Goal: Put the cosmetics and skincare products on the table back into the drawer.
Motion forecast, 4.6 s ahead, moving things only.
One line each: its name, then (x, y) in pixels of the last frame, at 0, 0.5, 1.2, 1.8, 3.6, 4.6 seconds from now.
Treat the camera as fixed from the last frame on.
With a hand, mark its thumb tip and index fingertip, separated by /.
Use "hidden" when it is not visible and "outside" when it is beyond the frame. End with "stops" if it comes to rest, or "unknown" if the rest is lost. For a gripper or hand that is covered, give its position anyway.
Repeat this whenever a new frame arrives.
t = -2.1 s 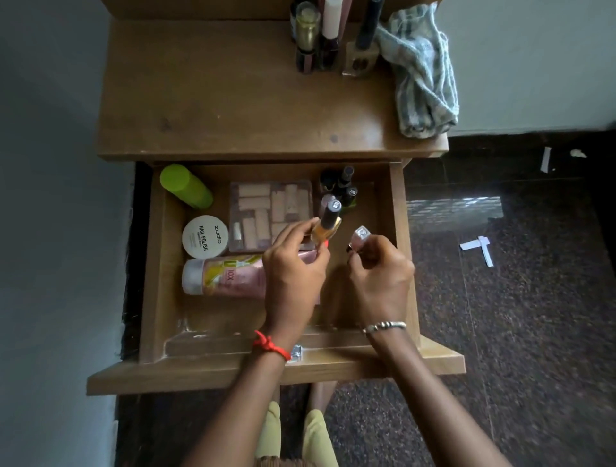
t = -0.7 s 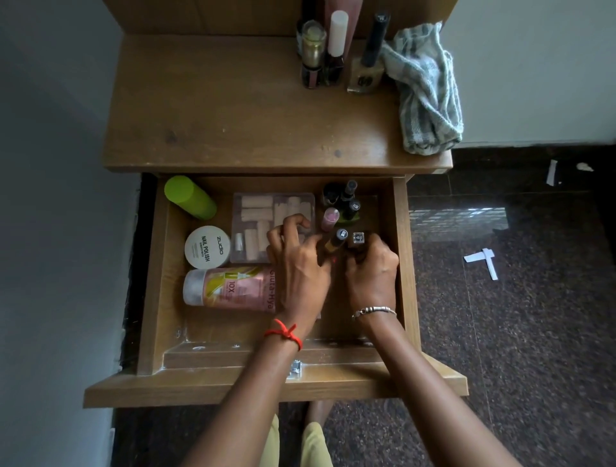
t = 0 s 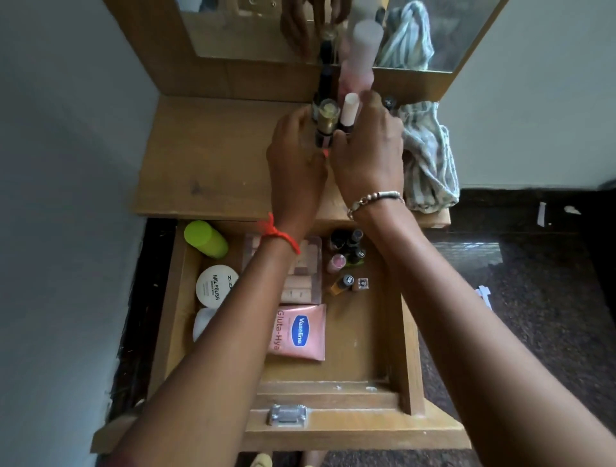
small bottle with gold cap: (326, 122) (321, 132) (336, 308) stops
dark nail polish with white cap: (348, 114) (344, 125) (366, 314) (359, 302) stops
dark dropper bottle with black cap: (322, 89) (322, 89) (322, 89) (322, 89) (300, 183) (335, 340)
pink bottle with pale cap: (359, 65) (359, 65) (359, 65) (359, 65) (362, 160) (374, 353)
left hand: (322, 143)/(313, 114) (326, 148)/(325, 138) (336, 322)/(341, 300) (331, 312)/(336, 299) (323, 203)/(312, 166) (334, 345)/(341, 337)
right hand: (347, 121)/(362, 86) (351, 120)/(353, 109) (366, 323)/(365, 312) (362, 308)/(360, 295) (362, 144)/(381, 127) (366, 345)/(378, 335)

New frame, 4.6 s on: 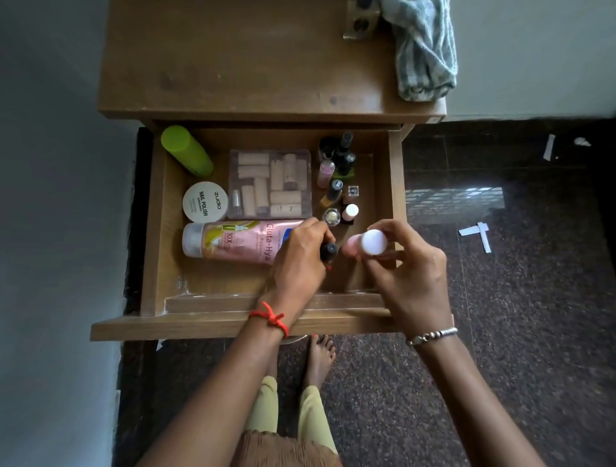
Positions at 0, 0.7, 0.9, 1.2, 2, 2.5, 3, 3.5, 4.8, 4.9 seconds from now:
pink bottle with pale cap: (362, 245) (359, 260) (361, 254) (360, 254) (362, 247) stops
square beige bottle with tall black cap: (361, 19) (361, 19) (361, 19) (361, 19) (361, 19) (361, 19) (359, 102) (358, 259) (326, 266) (326, 266)
left hand: (326, 255)/(333, 245) (329, 270)/(333, 243) (324, 269)/(329, 240) (321, 267)/(325, 241) (318, 257)/(321, 235) unknown
right hand: (355, 243)/(368, 234) (362, 260)/(357, 234) (365, 248)/(368, 211) (365, 228)/(372, 213) (381, 210)/(376, 210) outside (340, 51)/(355, 36) (347, 258)/(360, 249) (316, 345)/(311, 335) (311, 342)/(311, 330)

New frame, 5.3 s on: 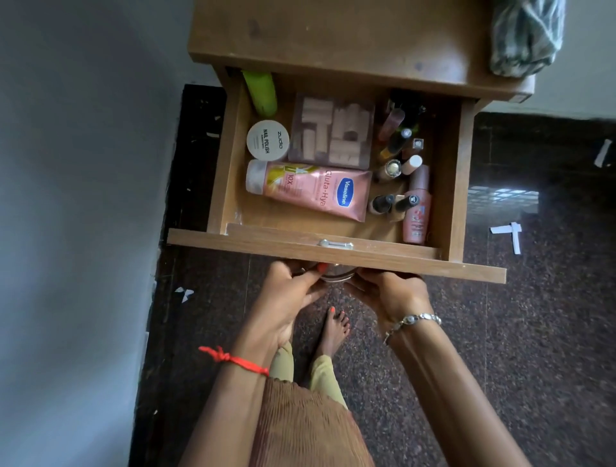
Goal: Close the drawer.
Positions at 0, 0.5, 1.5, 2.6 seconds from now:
wooden drawer with metal handle: (342, 177) (349, 136) (354, 102) (334, 87)
left hand: (325, 266)/(324, 254) (324, 199)/(325, 189) (334, 119)/(325, 109) (172, 168)/(127, 140)
right hand: (355, 273)/(357, 260) (367, 204)/(370, 186) (369, 125)/(374, 118) (199, 200)/(210, 155)

